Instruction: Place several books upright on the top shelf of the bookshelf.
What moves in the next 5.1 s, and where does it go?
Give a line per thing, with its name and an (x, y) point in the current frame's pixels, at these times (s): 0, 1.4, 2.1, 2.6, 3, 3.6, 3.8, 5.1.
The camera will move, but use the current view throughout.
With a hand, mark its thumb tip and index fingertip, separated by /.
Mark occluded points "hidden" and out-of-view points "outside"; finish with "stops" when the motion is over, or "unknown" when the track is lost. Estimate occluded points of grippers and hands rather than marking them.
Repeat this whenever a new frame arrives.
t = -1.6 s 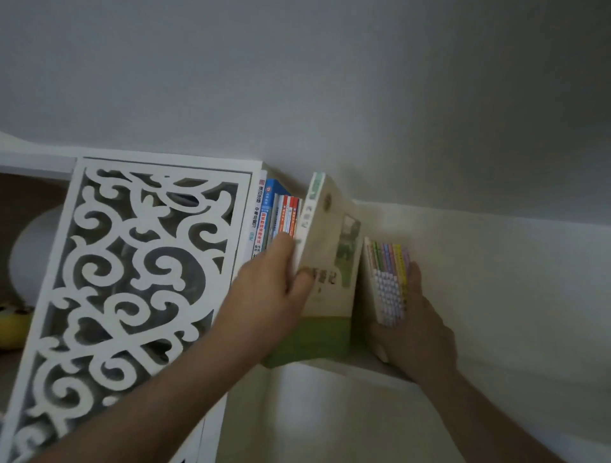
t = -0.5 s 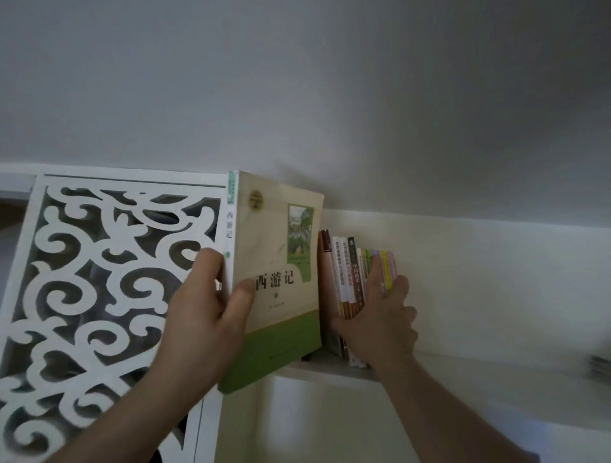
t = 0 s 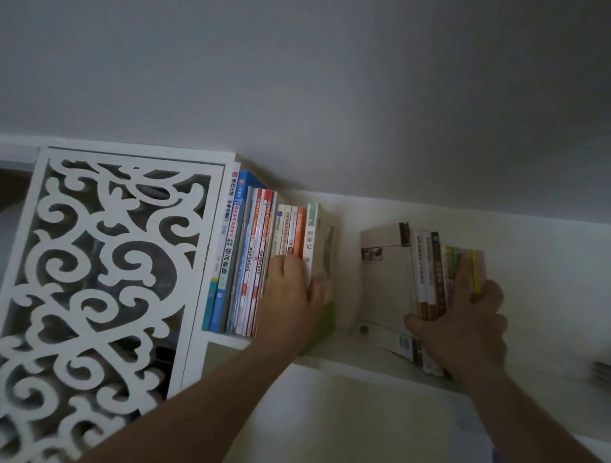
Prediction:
cream and green book (西游记): (318, 272) (302, 265) hidden hidden hidden hidden hidden (298, 279)
tan book with red title (感悟): hidden hidden outside outside outside outside outside (62, 292)
set of thin colorful books: (463, 277) (359, 282) hidden hidden hidden hidden hidden (370, 287)
group of white and brown books: (420, 291) (328, 279) hidden hidden hidden hidden hidden (322, 242)
left hand: (315, 275)/(305, 272) (316, 341)/(313, 308) outside outside outside outside outside (118, 322)/(118, 312)
right hand: (403, 319)/(468, 256) (333, 330)/(382, 268) outside outside outside outside outside (273, 288)/(310, 237)

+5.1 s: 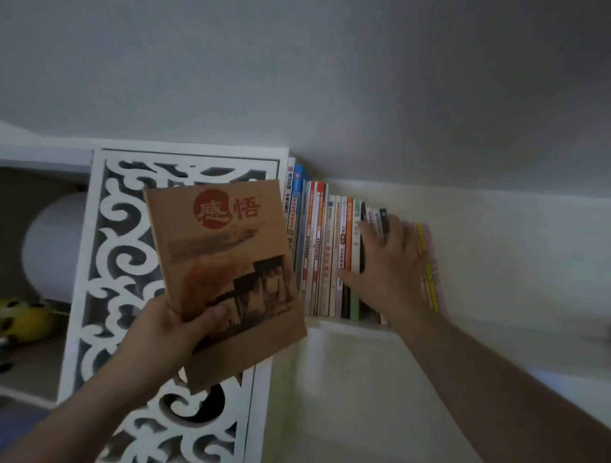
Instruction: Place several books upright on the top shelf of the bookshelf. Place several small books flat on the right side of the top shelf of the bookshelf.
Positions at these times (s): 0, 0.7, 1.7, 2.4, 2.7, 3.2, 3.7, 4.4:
cream and green book (西游记): (356, 263) (375, 217) (389, 217) (386, 266) (391, 295) (381, 295) (368, 218) (373, 267)
tan book with red title (感悟): (229, 282) (307, 241) (358, 236) (380, 216) stops
set of thin colorful books: (425, 267) (437, 277) (461, 279) (433, 245) (445, 277) (431, 273) (433, 273) (428, 278)
group of white and brown books: (377, 229) (395, 226) (413, 238) (407, 263) (413, 289) (403, 291) (401, 287) (392, 267)
group of white and orange books: (338, 256) (356, 246) (371, 248) (371, 269) (371, 283) (361, 284) (351, 229) (353, 263)
left hand: (226, 306)/(222, 298) (286, 270)/(279, 262) (355, 272)/(343, 232) (363, 242)/(362, 226) (421, 224)/(414, 210) (400, 235)/(400, 219) (413, 270)/(404, 232) (424, 387)/(418, 340)
right hand: (335, 272)/(363, 225) (331, 266)/(376, 207) (357, 271)/(393, 218) (390, 269)/(403, 231) (435, 286)/(462, 254) (418, 297)/(433, 267) (418, 313)/(438, 278) (470, 416)/(468, 364)

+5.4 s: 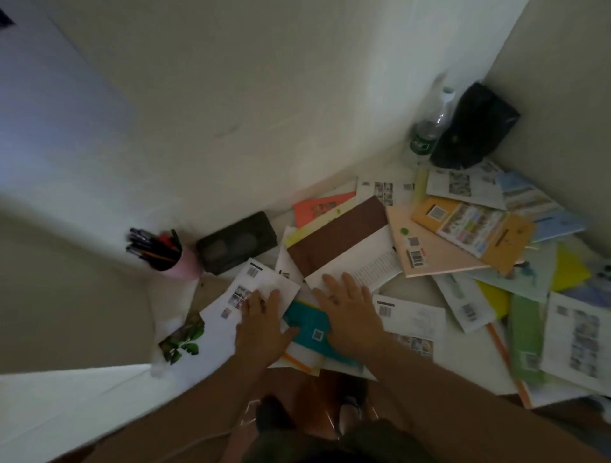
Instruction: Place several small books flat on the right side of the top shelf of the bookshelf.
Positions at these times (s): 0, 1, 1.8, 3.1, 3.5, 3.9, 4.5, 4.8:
small gray picture book (神农尝百草): (258, 293) (268, 271) (373, 261) (331, 227) (313, 239) (293, 243) (289, 250) (312, 214)
small beige picture book (大禹治水): (465, 186) (465, 186) (465, 186) (464, 182) (394, 211) (384, 212) (349, 241) (303, 269)
left hand: (298, 326)/(275, 289) (237, 274)/(250, 263) (337, 232)/(344, 196) (305, 263)/(306, 253) (292, 272)/(296, 263) (279, 275)/(284, 265) (276, 267)/(286, 255) (280, 274)/(286, 270)
right hand: (327, 328)/(315, 286) (291, 278)/(292, 267) (384, 288)/(384, 268) (460, 199)/(458, 202) (404, 221)/(400, 225) (417, 197)/(410, 199) (383, 216)/(379, 217) (318, 267)/(327, 249)

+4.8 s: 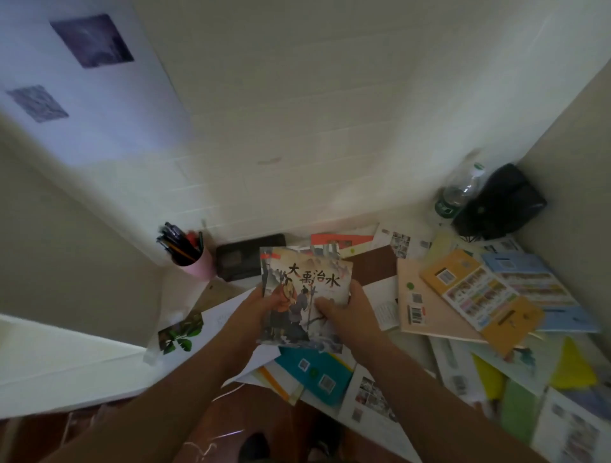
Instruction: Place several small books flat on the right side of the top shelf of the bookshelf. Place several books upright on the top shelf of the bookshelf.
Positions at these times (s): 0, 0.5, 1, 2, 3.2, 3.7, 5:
small beige picture book (大禹治水): (304, 298) (240, 337) (193, 266) hidden hidden hidden hidden
white book with yellow lamp cover: (210, 334) (210, 334) (210, 334) (210, 334) (210, 334) (224, 328) (214, 279)
left hand: (281, 297)/(288, 295) (224, 354)/(223, 344) (163, 333)/(47, 184) unknown
right hand: (318, 299)/(331, 285) (270, 344)/(271, 338) (320, 267)/(321, 228) unknown

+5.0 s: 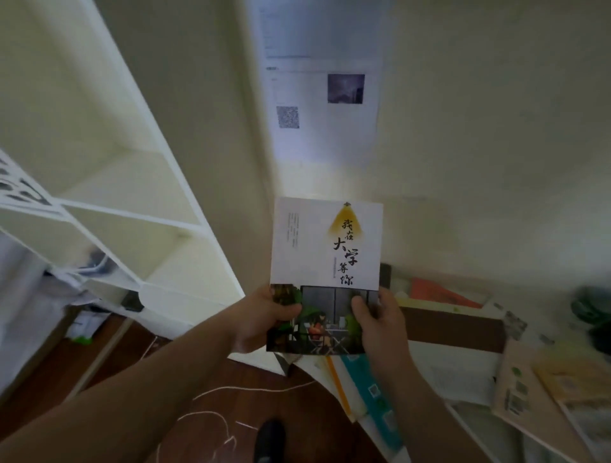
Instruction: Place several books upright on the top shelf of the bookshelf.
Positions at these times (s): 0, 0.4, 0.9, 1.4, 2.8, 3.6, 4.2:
white book with yellow lamp cover: (325, 277) (171, 199) outside outside outside outside outside
left hand: (299, 314)/(309, 299) (150, 254)/(160, 243) outside outside outside outside outside
right hand: (355, 299)/(356, 288) (229, 232)/(234, 222) outside outside outside outside outside

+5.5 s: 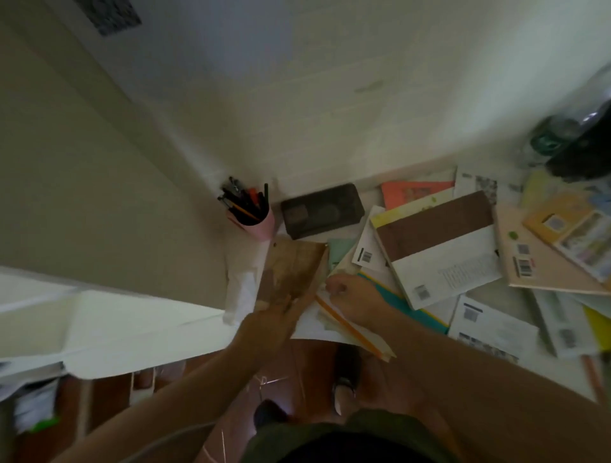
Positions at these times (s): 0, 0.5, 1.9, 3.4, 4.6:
small worn brown book: (291, 277) (304, 242) hidden hidden hidden
left hand: (295, 318)/(304, 285) (274, 282)/(278, 259) unknown
right hand: (336, 298)/(330, 296) (307, 259)/(302, 237) unknown

